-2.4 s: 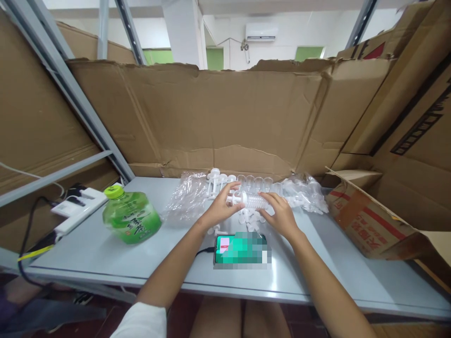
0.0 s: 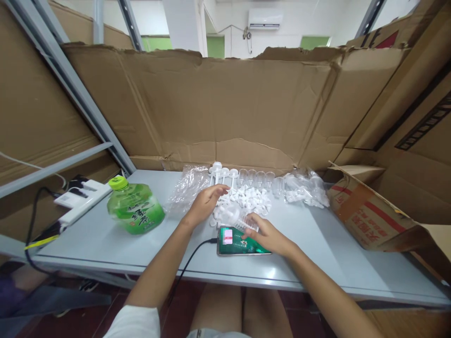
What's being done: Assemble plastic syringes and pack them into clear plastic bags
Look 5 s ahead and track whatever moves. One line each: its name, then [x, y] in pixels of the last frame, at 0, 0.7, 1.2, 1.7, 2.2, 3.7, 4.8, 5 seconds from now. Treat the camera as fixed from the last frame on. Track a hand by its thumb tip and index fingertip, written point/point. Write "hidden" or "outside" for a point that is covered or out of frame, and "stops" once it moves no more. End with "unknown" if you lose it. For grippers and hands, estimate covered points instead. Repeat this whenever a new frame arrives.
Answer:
clear syringe barrel: [243, 225] [274, 226] [270, 232] [280, 217] [278, 203] [279, 193] [272, 193] [264, 195]
white syringe plunger with cap: [228, 216] [264, 212] [257, 218] [272, 201] [270, 188] [290, 176] stops
left hand: [221, 189]/[229, 190] [210, 208]/[212, 205] [220, 211]/[224, 208] [221, 211]/[223, 212] [231, 202]/[234, 201] [194, 214]/[196, 201] [188, 211]/[190, 212] [192, 207]/[193, 208]
right hand: [247, 230]/[246, 227] [273, 231]/[271, 227] [269, 238]/[267, 230] [282, 224]/[278, 216] [277, 210]/[279, 200] [279, 193]/[290, 174] [275, 195]/[283, 181] [271, 199]/[282, 178]

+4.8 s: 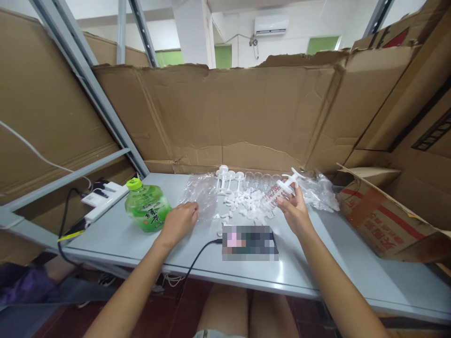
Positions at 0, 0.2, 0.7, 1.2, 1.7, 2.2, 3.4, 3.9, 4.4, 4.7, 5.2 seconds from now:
clear syringe barrel: [276, 195] [266, 197] [231, 200] [230, 202] [230, 192] [250, 178] [238, 198] [227, 205] [234, 207] [248, 219] [296, 218]
white syringe plunger with cap: [291, 181] [291, 180] [248, 194] [243, 201] [241, 186] [264, 170] [249, 186] [238, 189] [246, 192] [263, 207] [308, 206]
clear plastic bag: [202, 197] [205, 196] [216, 204] [219, 207] [220, 208] [231, 188] [237, 200] [235, 191] [242, 198] [258, 201] [307, 196]
stack of clear plastic bags: [197, 194] [197, 194] [197, 194] [197, 194] [197, 194] [197, 194] [197, 194] [197, 194] [197, 194] [197, 194] [202, 213]
left hand: [195, 212]/[197, 213] [199, 208]/[200, 209] [212, 197]/[213, 197] [216, 190]/[216, 190] [212, 187]/[208, 182] [209, 222]/[216, 222] [243, 189]/[240, 172] [232, 159]/[230, 160] [242, 163]/[239, 163] [259, 168]/[254, 168] [223, 206]/[222, 197]
right hand: [279, 197]/[287, 183] [273, 200]/[284, 180] [237, 211]/[241, 183] [239, 210]/[231, 191] [237, 200]/[233, 180] [249, 185]/[258, 161] [278, 183]/[269, 166] [280, 206]/[268, 207] [278, 243]/[267, 245] [268, 244]/[274, 205] [293, 216]/[293, 196]

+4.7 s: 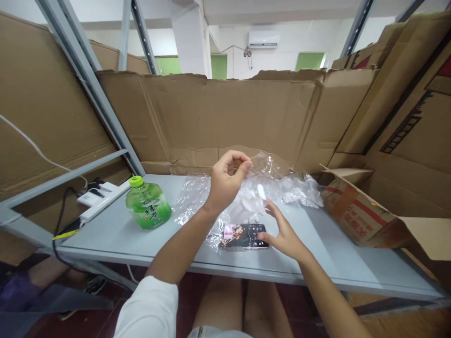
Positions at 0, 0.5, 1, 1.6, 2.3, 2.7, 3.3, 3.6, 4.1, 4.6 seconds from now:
clear syringe barrel: [242, 206] [283, 208] [281, 212] [278, 218] [264, 216] [290, 220] [289, 221] [294, 223] [287, 221] [282, 217]
white syringe plunger with cap: [254, 195] [292, 197] [292, 196] [287, 200] [273, 201] [296, 200] [292, 200] [293, 201] [288, 207] [282, 207]
clear plastic bag: [250, 191] [292, 188] [289, 193] [286, 196] [275, 200] [294, 206] [289, 209] [291, 212] [291, 228] [291, 228]
stack of clear plastic bags: [192, 199] [200, 208] [195, 209] [191, 209] [191, 195] stops
left hand: [251, 163]/[247, 163] [220, 201]/[219, 194] unknown
right hand: [260, 233]/[265, 199] [280, 205]/[281, 190] [282, 203]/[283, 192] [281, 211]/[278, 193] [272, 206]/[272, 190] [298, 203]/[293, 190] [292, 203]/[289, 194] [292, 203]/[290, 195] [283, 214]/[281, 202] [278, 222]/[274, 206]

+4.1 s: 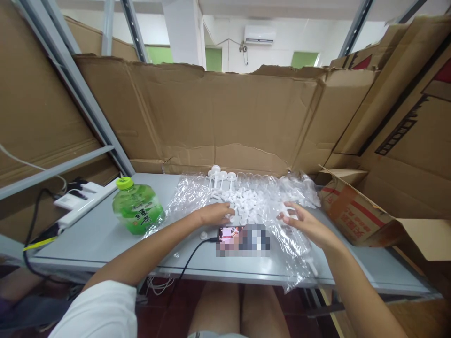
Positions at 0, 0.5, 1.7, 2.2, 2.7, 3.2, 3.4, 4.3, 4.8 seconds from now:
clear syringe barrel: [289, 223] [283, 220] [270, 213] [294, 191] [295, 194] [291, 200] [290, 201] [294, 206] [293, 208]
white syringe plunger with cap: [289, 209] [283, 210] [271, 204] [303, 178] [300, 181] [298, 188] [296, 189] [296, 193] [295, 196]
clear plastic bag: [292, 231] [293, 231] [267, 212] [300, 179] [291, 185] [291, 194] [290, 196] [294, 204] [293, 207]
stack of clear plastic bags: [188, 198] [188, 198] [188, 198] [193, 196] [192, 197] [197, 195] stops
left hand: [228, 221]/[232, 219] [228, 219]/[232, 216] [255, 204]/[264, 196] [219, 208]/[220, 199] [209, 219]/[213, 209] [208, 226]/[209, 228] [218, 211]/[223, 210] [237, 218]/[246, 215] [238, 216]/[243, 212]
right hand: [285, 217]/[282, 204] [280, 225]/[275, 208] [277, 224]/[268, 199] [298, 190]/[303, 170] [290, 194]/[294, 176] [292, 199]/[295, 183] [291, 200]/[294, 184] [292, 206]/[293, 191] [290, 207]/[290, 192]

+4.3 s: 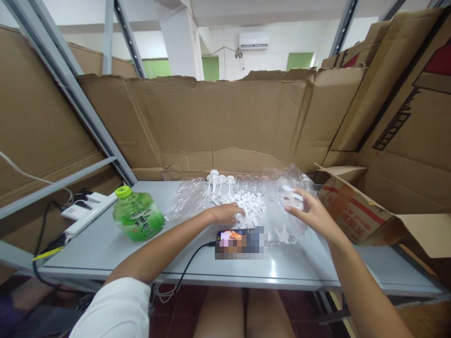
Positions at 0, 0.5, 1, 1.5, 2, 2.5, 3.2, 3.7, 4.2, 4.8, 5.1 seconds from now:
clear syringe barrel: [289, 207] [289, 209] [287, 210] [275, 212] [281, 207] [276, 243] [248, 209] [246, 216] [240, 218] [244, 224] [245, 226]
white syringe plunger with cap: [291, 193] [290, 196] [285, 198] [275, 201] [279, 195] [269, 214] [251, 190] [247, 196] [243, 198] [247, 204] [247, 205]
clear plastic bag: [289, 205] [289, 208] [288, 210] [275, 213] [277, 209] [282, 242] [251, 198] [249, 212] [244, 216] [249, 225] [250, 227]
handful of white plastic nozzles: [237, 213] [236, 213] [233, 174] [252, 191] [273, 228] [292, 288] [244, 220] [251, 233] [248, 238] [251, 247] [253, 249]
left hand: [236, 222]/[245, 218] [236, 219]/[242, 215] [235, 178]/[237, 169] [250, 196]/[258, 186] [244, 183]/[250, 165] [261, 208]/[275, 186] [248, 187]/[246, 181] [245, 192]/[245, 186] [232, 189]/[237, 187] [231, 200]/[239, 203] [232, 200]/[238, 207]
right hand: [287, 206]/[288, 191] [285, 207]/[286, 193] [283, 213]/[280, 194] [274, 223]/[269, 200] [275, 211]/[273, 190] [290, 224]/[255, 221] [270, 195]/[265, 187] [255, 192]/[258, 193] [260, 192]/[256, 191] [265, 199]/[264, 198] [266, 198]/[265, 201]

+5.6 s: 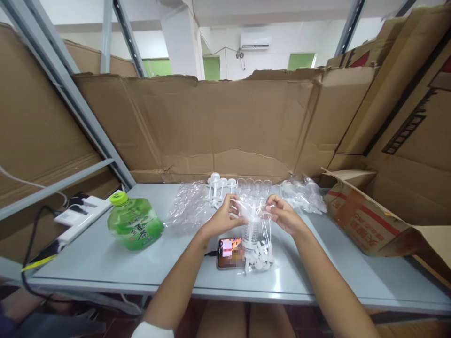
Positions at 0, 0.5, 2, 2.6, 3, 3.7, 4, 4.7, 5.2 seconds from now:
clear syringe barrel: [252, 232] [254, 225] [246, 224] [243, 210] [290, 189] [295, 191] [302, 191] stops
white syringe plunger with cap: [254, 210] [255, 205] [249, 201] [242, 189] [289, 175] [296, 179] [299, 182] stops
clear plastic bag: [256, 234] [257, 229] [254, 230] [247, 208] [296, 189] [298, 192] [305, 193] stops
handful of white plastic nozzles: [259, 258] [262, 250] [260, 248] [255, 227] [305, 203] [308, 201] [312, 202] stops
small white plastic nozzle: hidden hidden hidden hidden hidden hidden [245, 224] [244, 214] [250, 210]
left hand: [247, 221]/[241, 202] [242, 210]/[243, 196] [240, 202]/[237, 208] [229, 194]/[229, 196] [234, 199]/[229, 190] [239, 208]/[244, 202] [247, 225]/[249, 223] [243, 218]/[250, 215] [250, 213]/[249, 207]
right hand: [268, 209]/[271, 205] [270, 205]/[273, 199] [266, 207]/[259, 207] [253, 215]/[255, 196] [298, 189]/[303, 182] [288, 187]/[288, 184] [271, 191]/[279, 179] [275, 204]/[278, 184] [267, 206]/[270, 191]

